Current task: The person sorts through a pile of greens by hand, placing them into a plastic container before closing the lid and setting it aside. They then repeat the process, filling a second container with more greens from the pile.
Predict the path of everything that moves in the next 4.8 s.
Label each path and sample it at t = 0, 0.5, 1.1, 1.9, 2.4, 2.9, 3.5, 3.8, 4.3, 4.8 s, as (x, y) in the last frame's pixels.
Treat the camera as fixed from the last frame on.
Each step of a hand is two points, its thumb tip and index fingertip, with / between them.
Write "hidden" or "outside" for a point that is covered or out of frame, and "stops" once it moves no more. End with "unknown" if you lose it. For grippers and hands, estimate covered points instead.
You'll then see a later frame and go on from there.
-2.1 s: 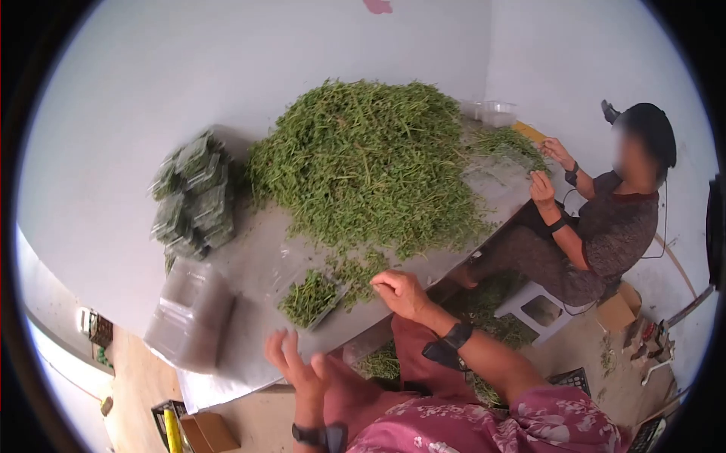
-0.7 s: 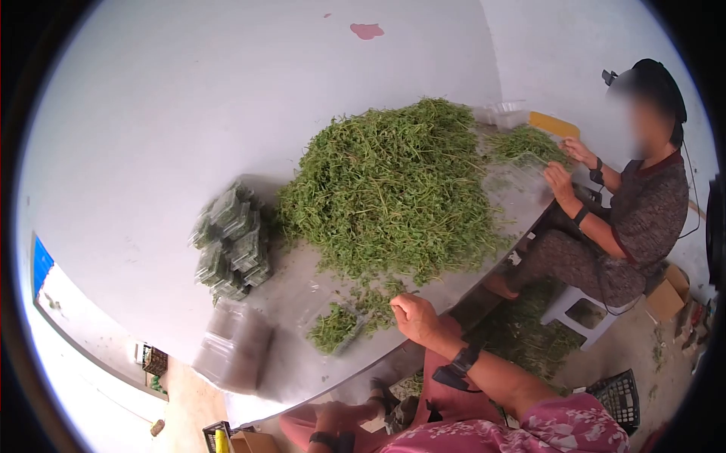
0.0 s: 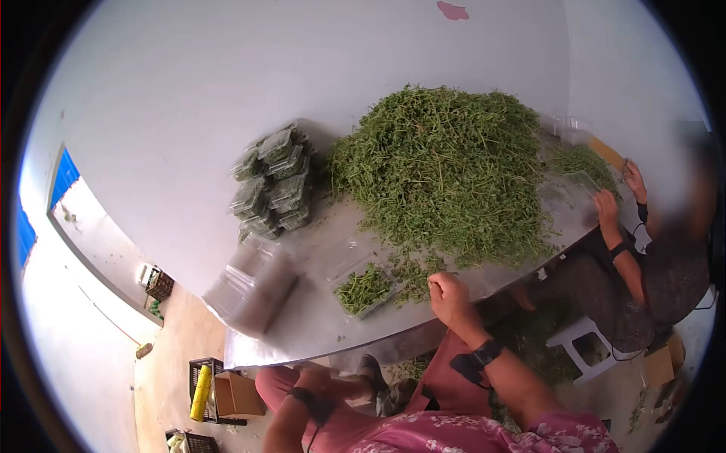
left hand: (330, 387)/(329, 378) (334, 384)/(325, 385) (371, 361)/(378, 334) (363, 335)/(363, 325) (361, 343)/(360, 340) (382, 341)/(377, 339) (404, 358)/(401, 358) (421, 377)/(418, 379) (419, 388)/(418, 387) (400, 378)/(400, 368)

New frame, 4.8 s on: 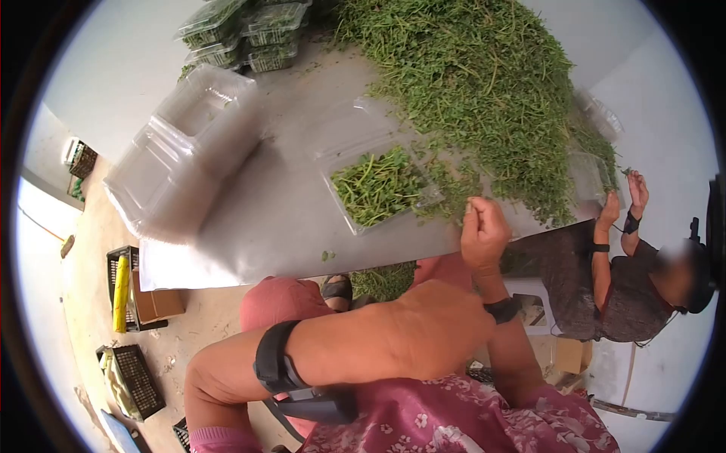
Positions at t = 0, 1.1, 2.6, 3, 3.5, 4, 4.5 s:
handful of leafy greens: hidden hidden (479, 164) (510, 131) (507, 139) hidden hidden
left hand: (456, 354)/(453, 337) (446, 346)/(439, 324) (425, 310)/(423, 295) (425, 305)/(423, 291) (423, 298)/(423, 283) (426, 294)/(421, 274) (422, 280)/(415, 261)
right hand: (471, 207)/(471, 199) (516, 165)/(536, 141) (494, 158)/(483, 144) (526, 119)/(525, 114) (522, 123)/(528, 130) (518, 130)/(518, 115) (462, 129)/(460, 126)

